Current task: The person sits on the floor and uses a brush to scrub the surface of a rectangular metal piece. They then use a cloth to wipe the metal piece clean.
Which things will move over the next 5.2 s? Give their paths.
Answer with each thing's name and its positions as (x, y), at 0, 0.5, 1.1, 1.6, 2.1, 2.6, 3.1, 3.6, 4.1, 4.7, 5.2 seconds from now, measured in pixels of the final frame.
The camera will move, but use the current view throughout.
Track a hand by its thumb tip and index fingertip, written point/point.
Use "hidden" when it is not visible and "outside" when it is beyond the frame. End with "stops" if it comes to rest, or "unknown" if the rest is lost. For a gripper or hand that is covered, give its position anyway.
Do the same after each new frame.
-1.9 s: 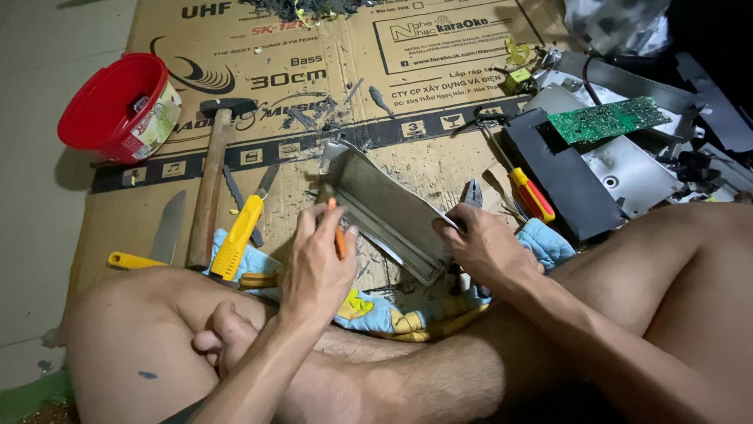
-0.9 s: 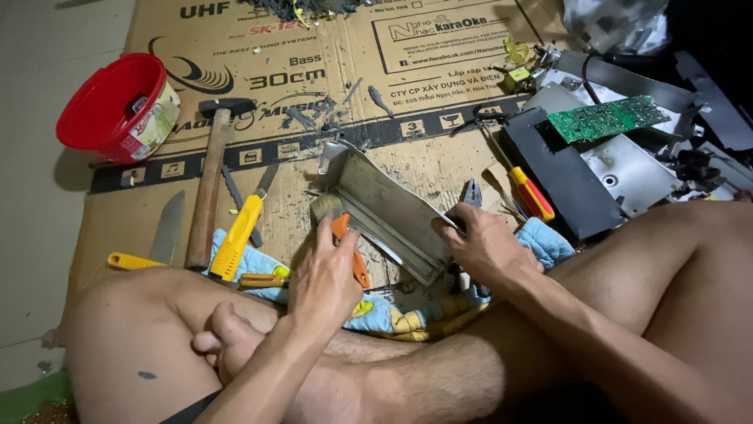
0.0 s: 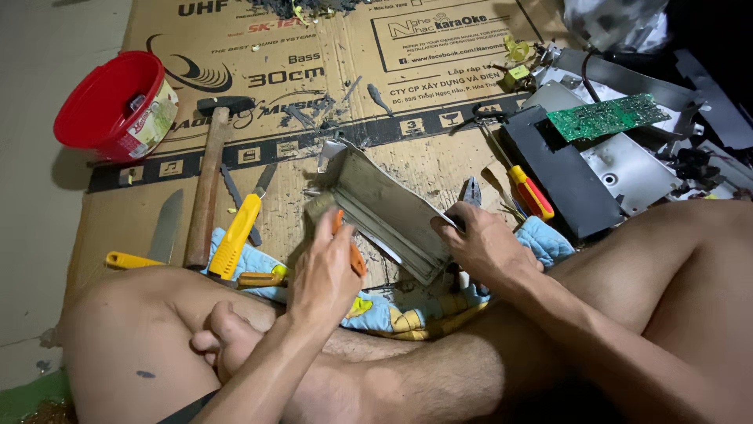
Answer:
bent gray metal casing: (386, 211) (389, 193) (392, 199) (391, 197) (387, 202) (388, 203) (389, 203) (385, 203) stops
orange-handled paintbrush: (338, 230) (299, 208) stops
amber-handled screwdriver: (264, 279) hidden hidden (363, 249) hidden hidden hidden hidden (399, 295) stops
left hand: (344, 266)/(353, 230) (330, 267)/(316, 217) (305, 279)/(304, 279) (360, 257)/(362, 263) (386, 305)/(383, 310) (377, 286)/(380, 295) (382, 289)/(375, 293) (389, 303)/(388, 306) (397, 295)/(401, 308) (407, 293)/(406, 308) (397, 299)/(402, 312)

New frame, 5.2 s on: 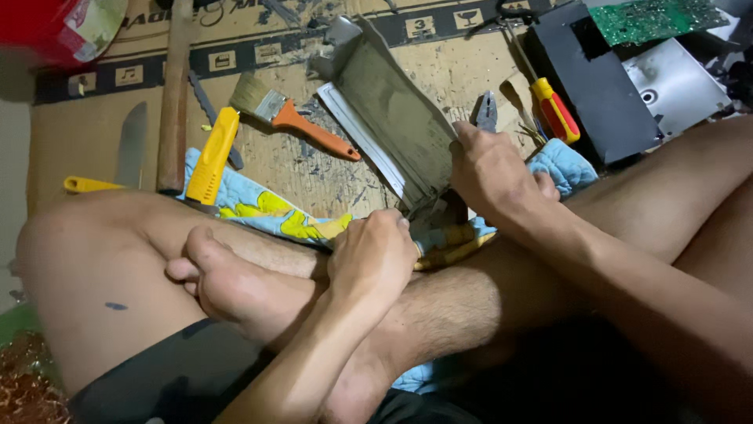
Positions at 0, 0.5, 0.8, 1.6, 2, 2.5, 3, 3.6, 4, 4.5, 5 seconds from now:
bent gray metal casing: (385, 115) (384, 112) (381, 116) (375, 117) (373, 122) (374, 115) (371, 120) (375, 118) (376, 117) (370, 123) (385, 117)
amber-handled screwdriver: (408, 216) (407, 213) (410, 213) (411, 216) (414, 210) (416, 207) (417, 210) (415, 212) (413, 214) (411, 216) (400, 194)
left hand: (400, 222)/(404, 237) (401, 228)/(404, 241) (392, 231)/(398, 244) (385, 237)/(399, 241) (384, 232)/(401, 234) (386, 229)/(403, 233) (391, 235)/(403, 234) (397, 221)/(406, 238) (390, 211)/(392, 221) (403, 226)/(410, 238) (411, 224)/(411, 219)
right hand: (458, 161)/(451, 155) (460, 145)/(452, 137) (458, 153)/(447, 137) (453, 159)/(442, 146) (448, 145)/(432, 131) (453, 143)/(439, 125) (451, 140)/(437, 124) (450, 143)/(433, 126) (453, 144)/(434, 132) (448, 144)/(429, 128) (457, 144)/(452, 136)

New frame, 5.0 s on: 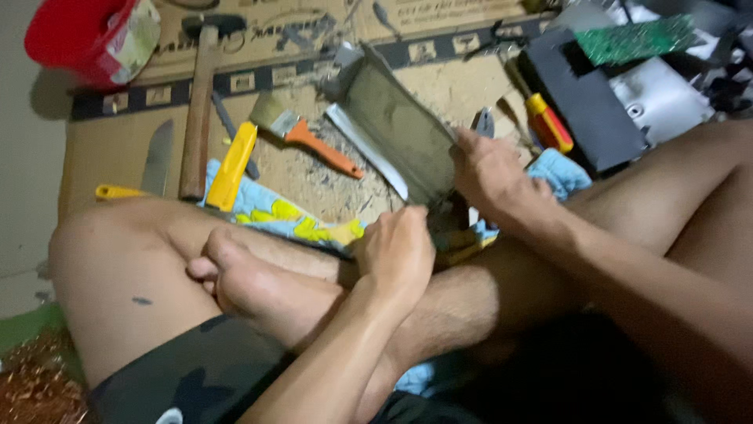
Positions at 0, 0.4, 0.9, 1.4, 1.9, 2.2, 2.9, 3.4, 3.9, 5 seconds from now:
amber-handled screwdriver: (405, 199) (397, 184) (388, 166) (372, 138) (379, 156) (367, 149) (378, 161) (380, 161) (401, 181) (395, 181)
left hand: (415, 224)/(415, 222) (384, 201)/(383, 208) (355, 167)/(351, 174) (356, 129)/(352, 143) (354, 151)/(372, 158) (351, 144)/(365, 156) (361, 150)/(375, 165) (368, 151)/(376, 166) (382, 177)/(393, 187) (372, 178)/(377, 189)
right hand: (457, 153)/(453, 147) (454, 153)/(440, 142) (457, 153)/(439, 144) (463, 160)/(447, 154) (453, 149)/(440, 143) (452, 150)/(441, 147) (444, 151)/(440, 153) (445, 153)/(439, 152) stops

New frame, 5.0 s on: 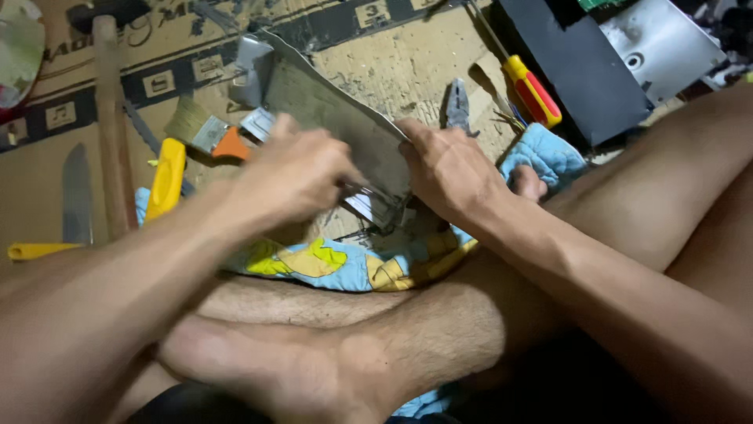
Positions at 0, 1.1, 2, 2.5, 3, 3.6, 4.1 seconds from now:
bent gray metal casing: (329, 122) (324, 121) (329, 123) (330, 138) (322, 135) (317, 148) (330, 147)
amber-handled screwdriver: (355, 188) (340, 187) (337, 178) hidden hidden hidden hidden
left hand: (327, 189)/(336, 201) (319, 189)/(325, 195) (305, 186)/(313, 193) (291, 191)/(280, 192) (231, 142)/(231, 147) (232, 149)/(210, 152) (286, 194)/(280, 185)
right hand: (404, 150)/(396, 145) (406, 155)/(402, 158) (412, 149)/(403, 150) (412, 152)/(397, 150) (410, 153)/(392, 147) (415, 162)/(381, 132) (419, 170)/(395, 150)

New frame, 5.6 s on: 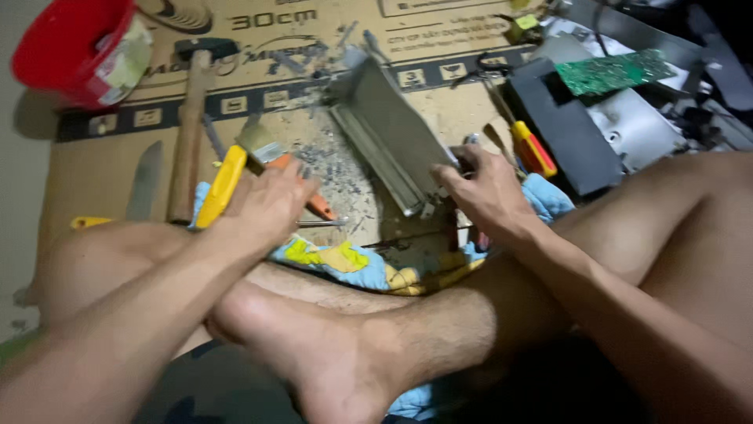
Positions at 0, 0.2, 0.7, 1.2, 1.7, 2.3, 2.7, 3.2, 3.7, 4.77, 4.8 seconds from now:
bent gray metal casing: (386, 135) (405, 144) (401, 159) (392, 160) (385, 164) (397, 149) (399, 155) (416, 158) (419, 161) (409, 154) (410, 154)
orange-handled paintbrush: (286, 171) (295, 157) (349, 122) (299, 94) (258, 85) (288, 171) (279, 171) (331, 188) (317, 151) (298, 183) (298, 183)
left hand: (297, 200)/(311, 193) (292, 168)/(295, 171) (356, 133)/(355, 131) (320, 101)/(309, 102) (279, 86)/(275, 85) (296, 165)/(295, 175) (290, 164)/(290, 179) (346, 194)/(344, 190) (330, 147)/(322, 160) (292, 241)/(295, 224) (293, 241)/(297, 224)
right hand: (439, 166)/(446, 156) (476, 166)/(469, 182) (475, 170)/(451, 182) (473, 173)/(483, 194) (466, 172)/(458, 186) (404, 190)/(420, 217) (397, 191)/(412, 181) (408, 193)/(415, 186) (407, 192)/(418, 195) (430, 188)/(444, 154) (430, 188)/(443, 152)

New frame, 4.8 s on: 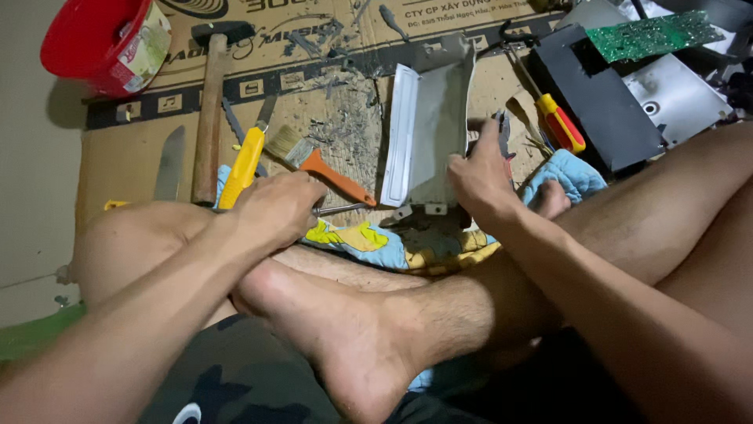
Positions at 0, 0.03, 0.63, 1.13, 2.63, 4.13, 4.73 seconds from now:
bent gray metal casing: (429, 130) (431, 130) (410, 134) (406, 137) stops
amber-handled screwdriver: (322, 212) (324, 212) (380, 211) hidden hidden hidden hidden
left hand: (311, 220)/(314, 204) (312, 220)/(316, 204) (361, 216)/(368, 224) (362, 224)/(364, 236) (376, 244)/(380, 239) (358, 232)/(365, 241) (372, 224)/(379, 235)
right hand: (451, 164)/(466, 129) (451, 165)/(465, 127) (441, 170)/(443, 134) (441, 169)/(442, 131) (434, 177)/(441, 136) stops

